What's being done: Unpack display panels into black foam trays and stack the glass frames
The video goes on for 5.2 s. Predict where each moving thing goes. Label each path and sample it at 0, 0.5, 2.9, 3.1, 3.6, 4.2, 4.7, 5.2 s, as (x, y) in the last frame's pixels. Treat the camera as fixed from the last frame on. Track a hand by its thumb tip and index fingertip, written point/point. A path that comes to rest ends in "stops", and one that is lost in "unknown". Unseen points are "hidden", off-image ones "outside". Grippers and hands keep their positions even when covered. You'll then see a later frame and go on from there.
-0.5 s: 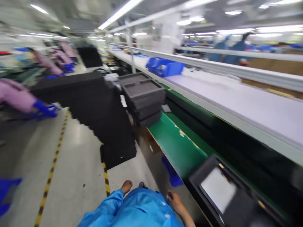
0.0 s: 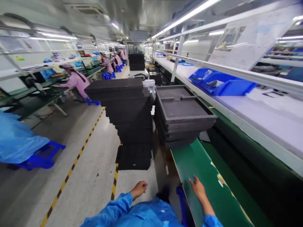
glossy black display panel: hidden (208, 136) (197, 162) (195, 165) hidden hidden hidden hidden
silver-backed display panel: hidden (198, 124) (206, 134) (208, 141) (183, 218) outside hidden hidden
left hand: (150, 188)/(147, 187) (174, 170)/(171, 173) (191, 158)/(190, 161) (189, 160)/(188, 162) (181, 203)/(185, 202) outside outside outside
right hand: (189, 178)/(188, 173) (203, 144)/(206, 142) (207, 137)/(207, 137) (218, 147)/(213, 144) outside/(189, 213) outside unknown

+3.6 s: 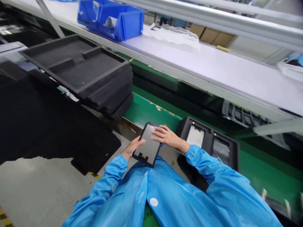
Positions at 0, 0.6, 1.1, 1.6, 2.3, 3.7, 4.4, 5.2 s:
glossy black display panel: hidden hidden (199, 168) (202, 164) (194, 148) (195, 144) (218, 152) (220, 158)
silver-backed display panel: (149, 144) (184, 183) (241, 186) (242, 173) (244, 164) (228, 156) hidden hidden
left hand: (145, 139)/(147, 136) (182, 180)/(177, 168) (203, 168)/(192, 160) (207, 165)/(196, 158) (196, 147)/(190, 143) (196, 142)/(190, 139) (219, 151)/(214, 145) unknown
right hand: (159, 140)/(151, 138) (185, 182)/(185, 178) (239, 185)/(234, 181) (240, 173)/(236, 169) (228, 164)/(229, 165) (217, 155)/(225, 153) (226, 162)/(228, 157) (253, 213)/(256, 202)

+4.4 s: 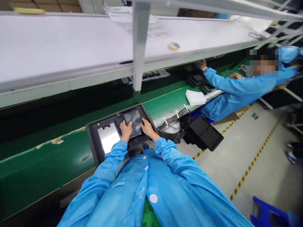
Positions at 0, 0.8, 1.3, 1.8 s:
right hand: (141, 125)/(141, 118) (170, 137)/(167, 129) (203, 122)/(201, 115) (200, 104)/(195, 99)

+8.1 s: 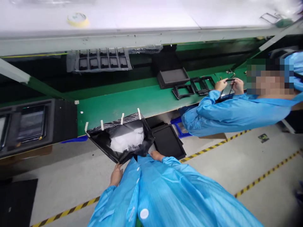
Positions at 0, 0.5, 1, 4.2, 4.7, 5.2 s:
left hand: (120, 170)/(122, 166) (111, 191)/(115, 187) outside unknown
right hand: (150, 154)/(151, 156) (145, 157)/(143, 158) (105, 188)/(104, 186) outside unknown

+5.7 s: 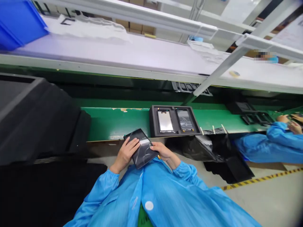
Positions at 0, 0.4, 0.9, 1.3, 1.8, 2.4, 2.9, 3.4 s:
glossy black display panel: (141, 148) (154, 132) (163, 122) (168, 123) (164, 121) stops
left hand: (133, 149)/(140, 143) (155, 136)/(154, 138) (169, 126)/(165, 126) (164, 125)/(159, 121) (161, 123)/(160, 119) (167, 124)/(163, 120) (88, 122)/(76, 115) outside
right hand: (150, 146)/(146, 147) (172, 131)/(168, 133) (172, 137)/(170, 124) (173, 125)/(171, 121) (169, 123)/(168, 118) (170, 124)/(169, 119) (169, 126)/(166, 122) (149, 131)/(146, 126)

